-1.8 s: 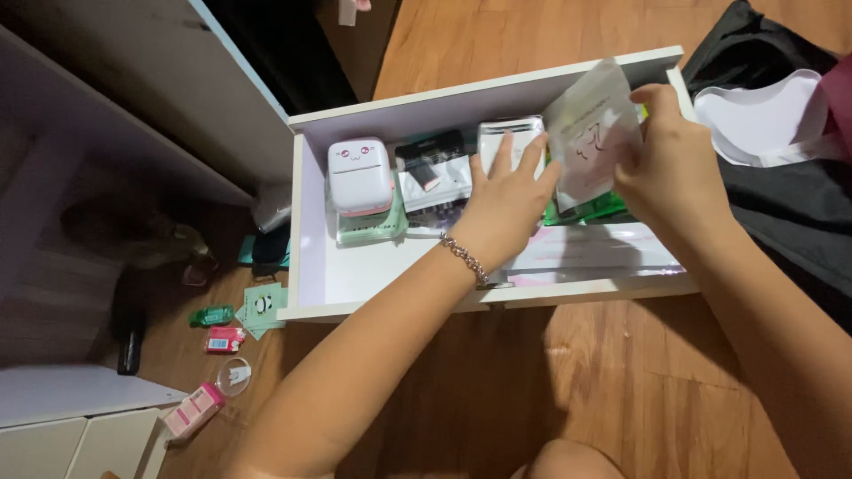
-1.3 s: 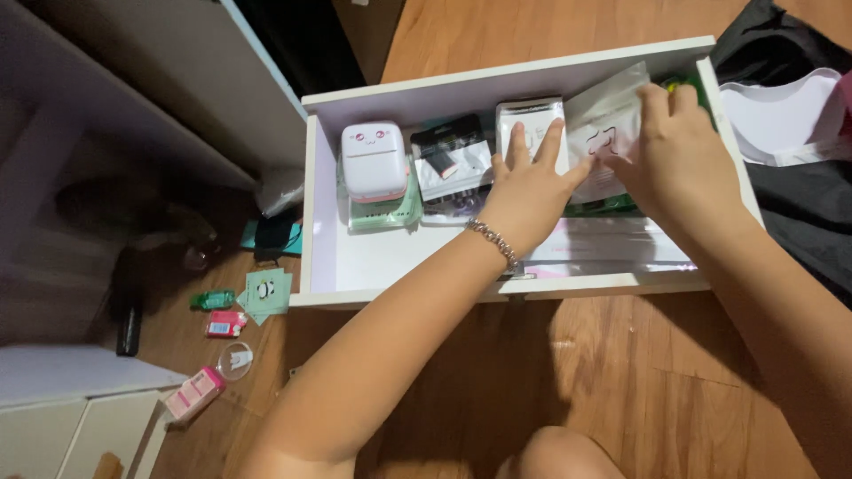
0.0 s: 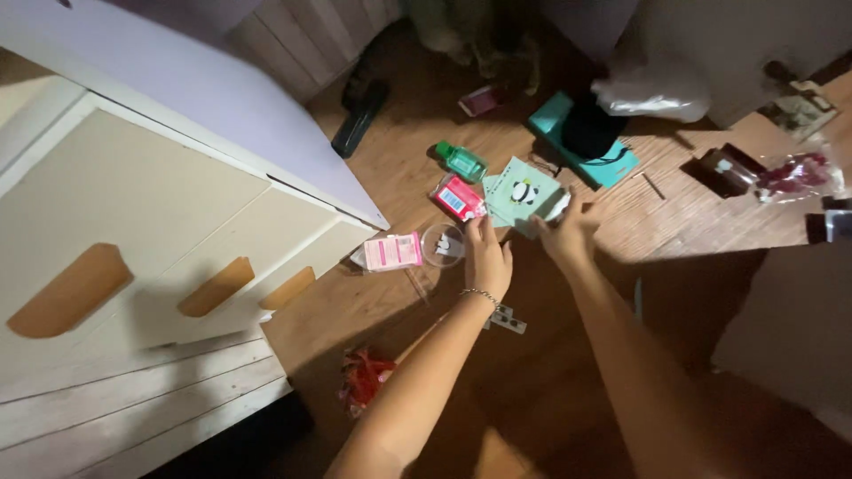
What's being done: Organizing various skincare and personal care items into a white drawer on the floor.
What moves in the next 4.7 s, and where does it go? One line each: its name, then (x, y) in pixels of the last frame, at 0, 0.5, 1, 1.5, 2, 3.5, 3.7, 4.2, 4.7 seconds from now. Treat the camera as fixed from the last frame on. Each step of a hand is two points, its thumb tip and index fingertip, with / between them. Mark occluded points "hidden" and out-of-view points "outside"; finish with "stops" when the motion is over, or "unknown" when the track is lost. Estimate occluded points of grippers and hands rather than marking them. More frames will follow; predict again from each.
green panda packets: (522, 194) (516, 207) (520, 219) (597, 238) hidden outside outside outside outside
left hand: (508, 246)/(490, 217) (515, 235)/(489, 218) (514, 224)/(499, 214) (580, 264)/(563, 213) unknown
right hand: (533, 217)/(575, 186) (527, 228)/(548, 185) (528, 242)/(540, 220) (703, 283)/(715, 247) unknown

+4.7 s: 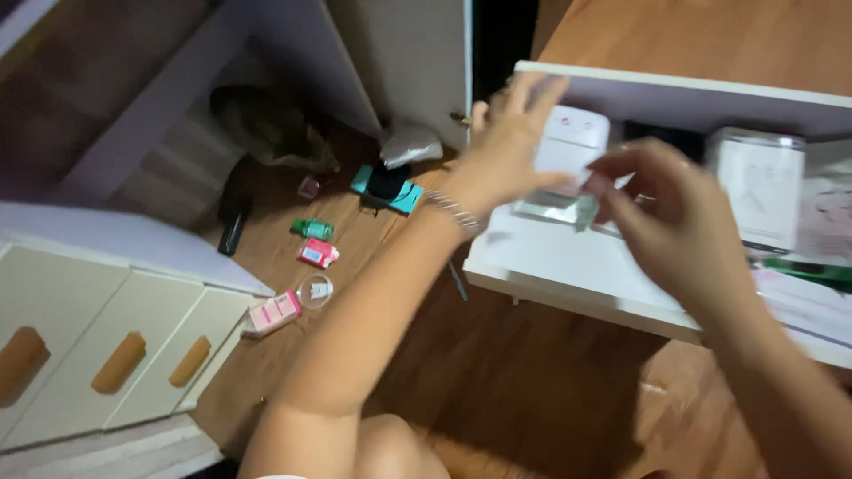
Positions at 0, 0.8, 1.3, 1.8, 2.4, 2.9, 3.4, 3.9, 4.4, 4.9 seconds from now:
flat teal and white box: (387, 190) (387, 190) (387, 190) (343, 225) (314, 237) (693, 188) (602, 236) (570, 218) stops
black drawstring pouch with gold logo: (386, 184) (386, 184) (376, 191) (374, 242) (447, 299) (647, 277) (844, 255) (600, 208) (544, 196) (544, 196)
left hand: (563, 193)/(561, 79) (396, 295)/(365, 254) (393, 301)/(368, 259) (345, 269)/(345, 262) (280, 194)/(346, 191) (640, 245)/(676, 123) (540, 252)/(580, 211) (519, 202)/(528, 186) (383, 209)/(382, 194) (407, 289)/(371, 258)
right hand: (593, 192)/(591, 175) (391, 228)/(385, 202) (379, 224)/(369, 190) (371, 253)/(378, 235) (493, 296)/(465, 277) unknown

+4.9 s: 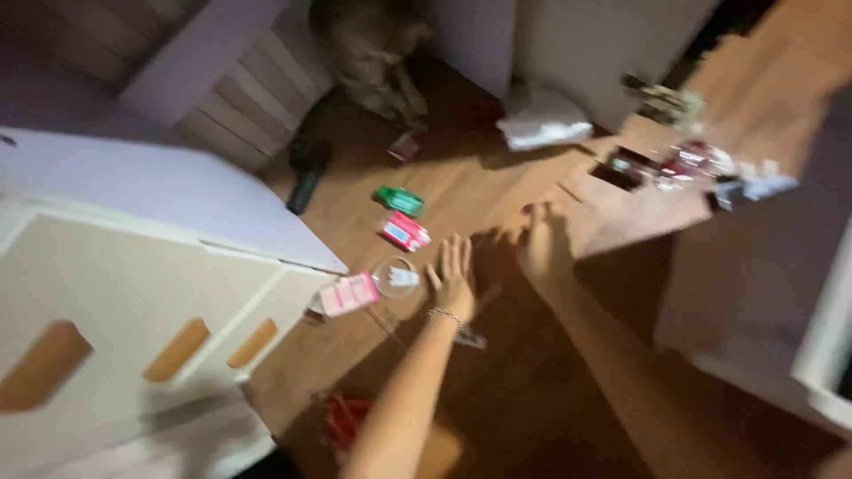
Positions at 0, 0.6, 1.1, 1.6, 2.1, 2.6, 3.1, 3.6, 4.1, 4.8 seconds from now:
roll of translucent plastic bags: (545, 120) (531, 98) (495, 158) (519, 279) outside outside outside outside outside (791, 467)
left hand: (499, 283)/(462, 238) (486, 300)/(453, 242) (489, 291)/(454, 236) (397, 260)/(422, 210) (704, 159)/(678, 134) unknown
right hand: (523, 229)/(525, 209) (529, 140)/(530, 104) (478, 205)/(501, 177) (505, 268)/(495, 227) outside outside outside outside outside (739, 291)/(663, 163)

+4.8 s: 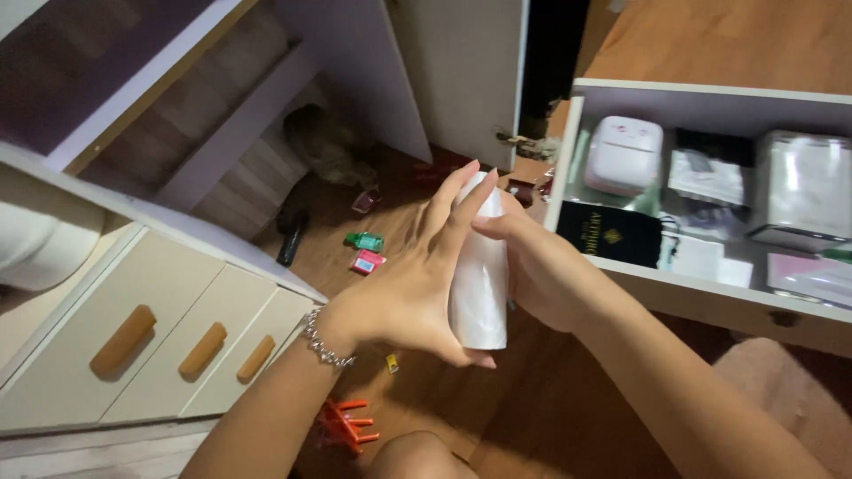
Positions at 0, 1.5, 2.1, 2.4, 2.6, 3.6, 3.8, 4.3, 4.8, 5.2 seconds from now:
roll of translucent plastic bags: (479, 266) (431, 275) (492, 315) (518, 319) (540, 314) (591, 309) (600, 301) (595, 310) (603, 315) (614, 273)
left hand: (483, 366)/(484, 176) (437, 377)/(377, 211) (445, 320)/(450, 280) (492, 331)/(494, 283) (520, 347)/(521, 266) (547, 338)/(563, 276) (551, 330)/(577, 273) (554, 343)/(571, 284) (539, 319)/(567, 284) (547, 285)/(582, 242)
right hand: (478, 219)/(462, 179) (427, 298)/(423, 275) (520, 361)/(508, 308) (546, 354)/(523, 293) (555, 355)/(536, 291) (602, 337)/(594, 301) (607, 310)/(597, 268) (612, 336)/(596, 297) (600, 354)/(605, 282) (617, 290)/(607, 247)

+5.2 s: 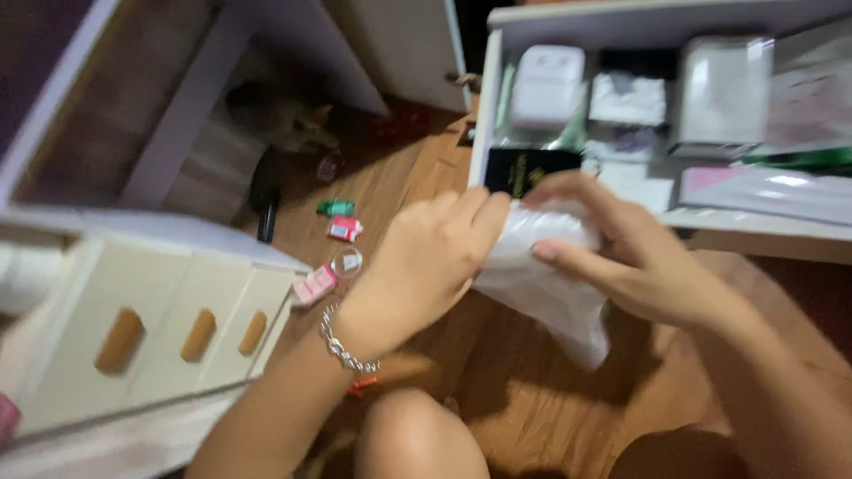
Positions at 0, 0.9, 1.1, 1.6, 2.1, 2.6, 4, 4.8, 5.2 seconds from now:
roll of translucent plastic bags: (539, 246) hidden hidden hidden hidden hidden hidden (647, 164) (654, 120)

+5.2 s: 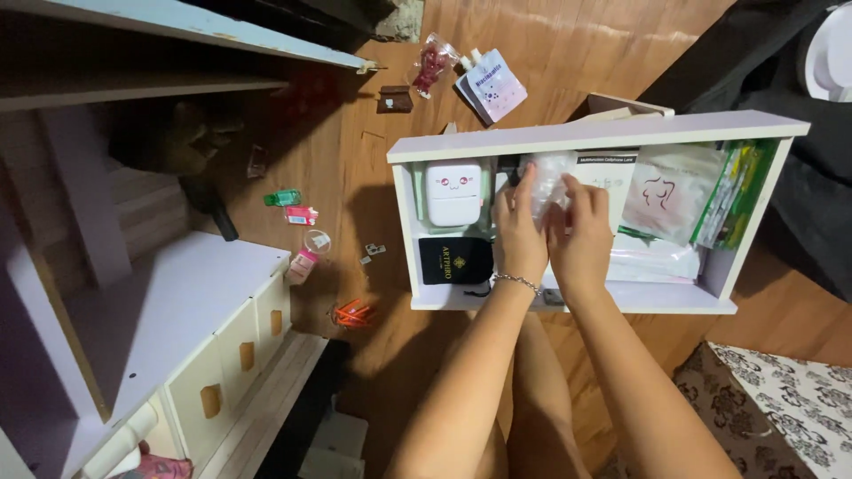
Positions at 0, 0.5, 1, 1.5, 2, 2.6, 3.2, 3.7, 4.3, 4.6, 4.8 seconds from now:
pink and clear small box: (301, 266) (301, 266) (301, 266) (301, 266) (301, 266) (323, 324) (292, 360) (366, 454) (551, 275) (525, 236) (528, 230)
left hand: (548, 210)/(531, 165) (533, 236)/(552, 184) (552, 244)/(566, 184) (437, 355)/(411, 328) (360, 382)/(332, 366) (316, 326)/(302, 335) (299, 361)/(286, 359) outside (545, 303)/(541, 279) (518, 246)/(502, 217) (525, 238)/(504, 204)
right hand: (556, 206)/(568, 179) (561, 216)/(566, 176) (568, 216)/(593, 171) (438, 349)/(419, 312) (343, 352)/(334, 329) (332, 320)/(321, 302) (306, 370)/(277, 348) (376, 475)/(379, 418) (542, 297)/(568, 249) (526, 252)/(560, 214) (528, 243)/(556, 205)

